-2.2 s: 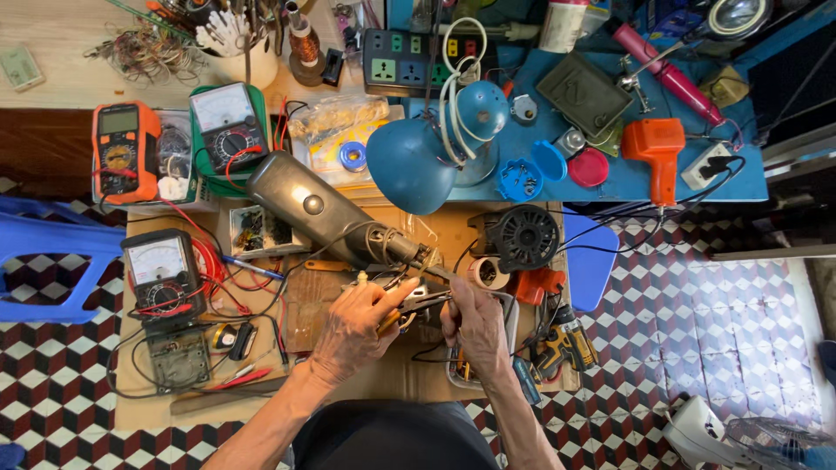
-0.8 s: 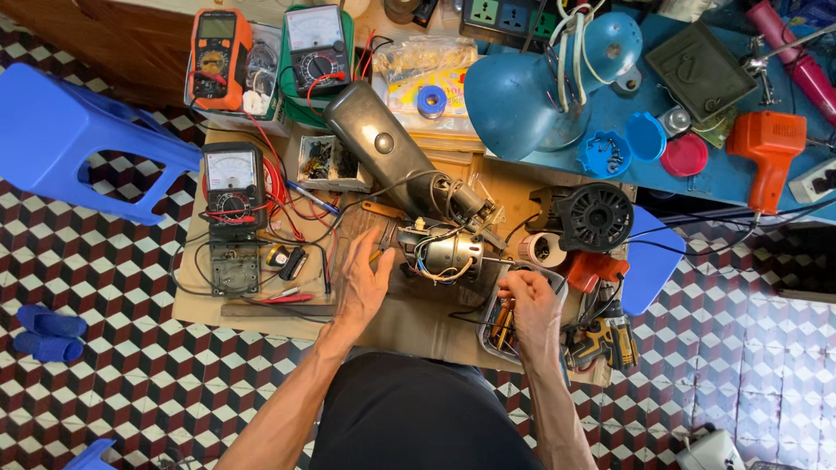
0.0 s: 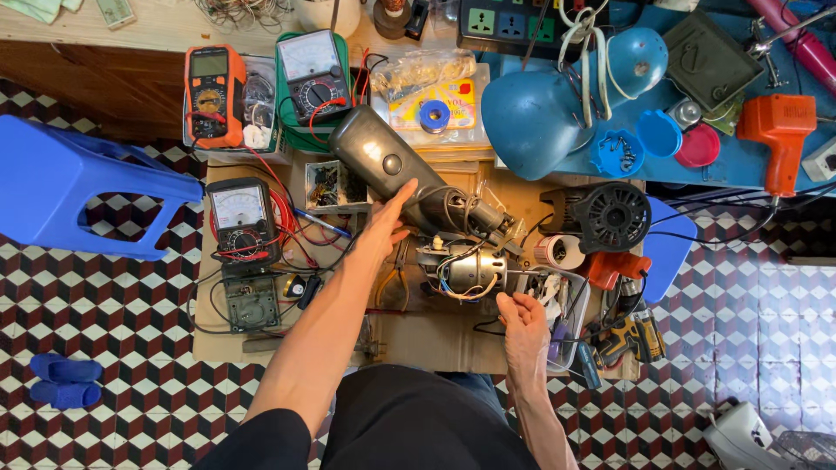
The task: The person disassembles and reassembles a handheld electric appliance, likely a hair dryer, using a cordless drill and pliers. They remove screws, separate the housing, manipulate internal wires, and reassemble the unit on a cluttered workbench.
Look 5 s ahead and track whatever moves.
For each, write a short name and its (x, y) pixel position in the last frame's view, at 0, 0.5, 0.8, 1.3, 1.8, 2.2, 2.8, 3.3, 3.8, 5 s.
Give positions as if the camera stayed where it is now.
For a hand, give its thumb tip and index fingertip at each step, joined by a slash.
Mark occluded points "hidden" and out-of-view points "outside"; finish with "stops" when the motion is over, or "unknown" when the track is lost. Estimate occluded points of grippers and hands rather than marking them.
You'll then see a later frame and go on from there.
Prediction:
black plastic fan base with cord: (402, 175) (394, 181) (382, 182) (341, 209) (324, 287) (354, 310) (371, 281) (449, 251) (485, 235) (361, 290)
left hand: (414, 183)/(396, 190) (402, 194)/(385, 199) (387, 201)/(380, 203) (354, 235)/(340, 224) (329, 305)/(330, 288) (355, 331)/(353, 315) (380, 311)/(362, 295) (377, 305)/(355, 274) (405, 299)/(400, 294) (345, 441)/(357, 446)
right hand: (503, 297)/(513, 293) (503, 312)/(513, 305) (506, 315)/(514, 308) (503, 313)/(510, 305) (501, 310)/(496, 304) (497, 324)/(467, 323) (440, 356)/(460, 316) (449, 341)/(453, 302) (459, 346)/(458, 315) (449, 350)/(442, 299)

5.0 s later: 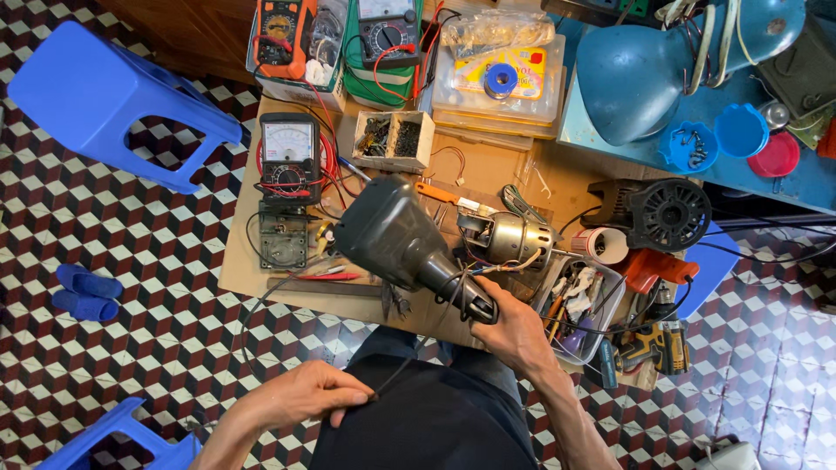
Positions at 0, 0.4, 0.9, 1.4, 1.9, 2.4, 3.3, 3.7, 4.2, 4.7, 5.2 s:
black plastic fan base with cord: (405, 245) (438, 320) (430, 337) (389, 301) (451, 237) (418, 329) (405, 253) (419, 329) (378, 318) (378, 236) (399, 230)
left hand: (363, 391)/(371, 399) (420, 279)/(420, 271) (421, 388)/(411, 375) outside (395, 380)/(399, 399) (392, 218)/(397, 236) (416, 403)/(423, 405) (422, 271)/(420, 269) (442, 291)/(440, 291) (411, 256)/(408, 252) (411, 255)/(411, 239)
right hand: (477, 325)/(478, 273) (508, 346)/(484, 293) (491, 328)/(471, 284) (484, 326)/(475, 276) (489, 317)/(475, 272) (506, 323)/(480, 281) (485, 317)/(474, 267) (515, 324)/(485, 281) (482, 319)/(470, 272) (439, 299)/(455, 252) (442, 319)/(441, 278)

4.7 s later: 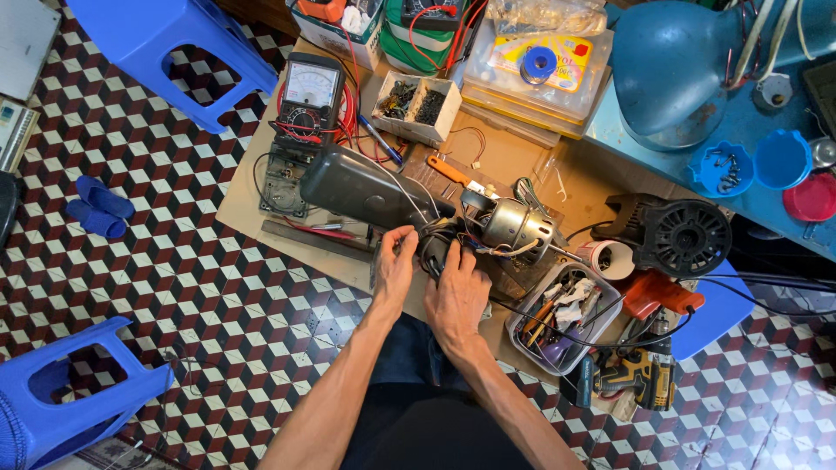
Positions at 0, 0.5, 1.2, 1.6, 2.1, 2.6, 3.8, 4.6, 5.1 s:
black plastic fan base with cord: (379, 198) (401, 196) stops
silver electric motor: (512, 227) (512, 227) (517, 236) (519, 254) (504, 224) (428, 212) (491, 220) (476, 209) (477, 207)
yellow and black cordless drill: (643, 377) (643, 377) (643, 377) (643, 377) (643, 377) (643, 382) outside (591, 331) (602, 310)
left hand: (413, 236)/(412, 232) (414, 234)/(417, 219) (518, 277)/(525, 220) (521, 297)/(547, 246) (511, 257)/(499, 193) (403, 207)/(406, 201) (458, 182)/(482, 192) (438, 176)/(478, 183) (441, 173)/(481, 182)
right hand: (432, 284)/(459, 241) (431, 306)/(439, 263) (526, 332)/(547, 324) (539, 375)/(562, 368) (648, 413)/(646, 413) (606, 363)/(606, 371) (725, 426)/(741, 414) (556, 370)/(551, 331) (564, 350)/(552, 314)

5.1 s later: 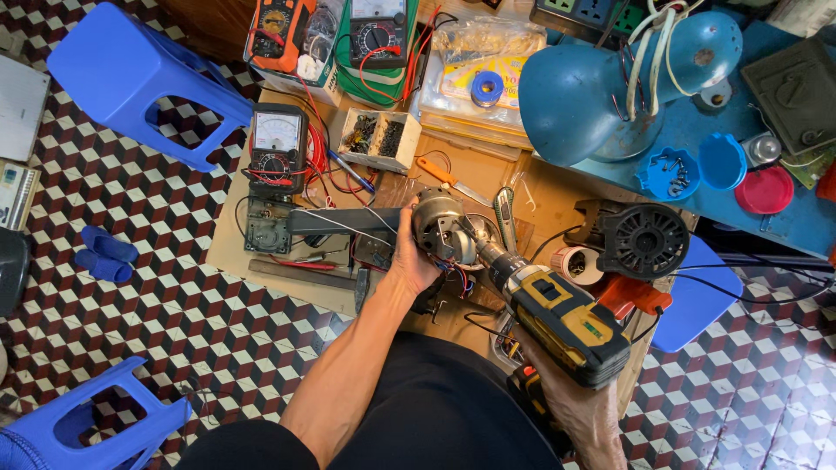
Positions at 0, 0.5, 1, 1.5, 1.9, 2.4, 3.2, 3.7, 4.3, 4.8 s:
yellow and black cordless drill: (562, 320) (545, 321) (548, 324) (528, 307) (544, 293) (546, 289) (559, 286) (566, 286) (567, 289) (597, 315)
right hand: (541, 356)/(525, 323) (538, 365)/(549, 329) (534, 346)/(550, 284) (520, 341)/(535, 268) (510, 317)/(522, 287) (510, 310)/(520, 285) (516, 312)/(526, 278) (525, 312)/(531, 286) (524, 311)/(537, 277) (550, 337)/(556, 311)

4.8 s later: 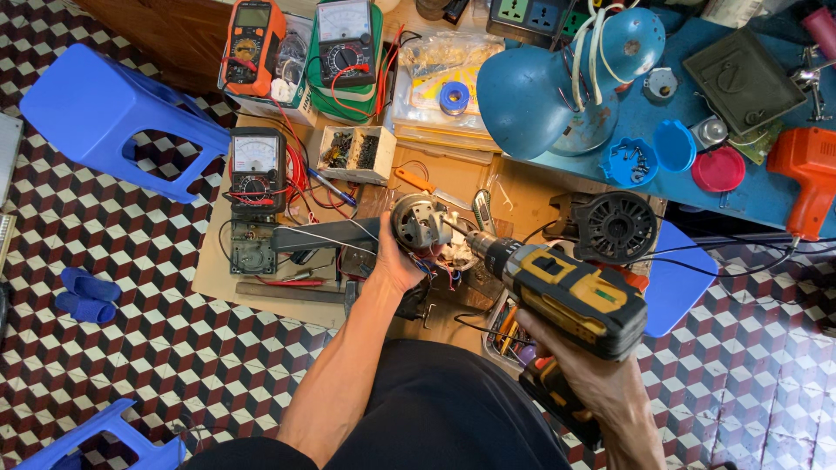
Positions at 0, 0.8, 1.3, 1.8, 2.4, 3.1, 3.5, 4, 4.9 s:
silver electric motor: (421, 225) (399, 233) (376, 246) (404, 230) (421, 223) (424, 222) stops
yellow and black cordless drill: (568, 295) (552, 367) (543, 373) (534, 385) (489, 373) (534, 389) (537, 358) (517, 323) (517, 315)
left hand: (389, 209)/(425, 210) (379, 215)/(426, 221) (369, 230)/(412, 238) (385, 217)/(427, 218) (393, 212)/(440, 214) (398, 210)/(442, 209) (397, 209)/(443, 217) (393, 209)/(432, 218) (398, 208)/(433, 219)
right hand: (530, 323)/(534, 299) (516, 399)/(509, 376) (511, 416)/(497, 387) (523, 425)/(498, 393) (488, 404)/(460, 377) (514, 416)/(496, 389) (495, 373)/(501, 368) (476, 338)/(487, 328) (476, 334)/(492, 319)

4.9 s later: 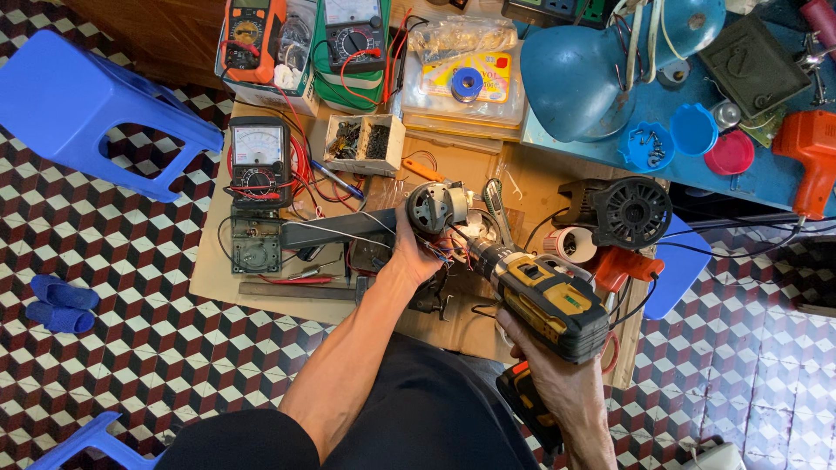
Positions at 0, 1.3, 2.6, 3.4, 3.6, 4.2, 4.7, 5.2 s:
yellow and black cordless drill: (546, 300) (554, 290) (551, 290) (551, 295) (550, 299) (544, 308) (567, 339) (548, 321)
right hand: (506, 321)/(517, 305) (518, 314)/(528, 302) (508, 314)/(519, 305) (506, 320)/(515, 317) (506, 324)/(515, 316) (504, 327)/(515, 317) (517, 357)/(523, 345) (507, 340)/(505, 331)

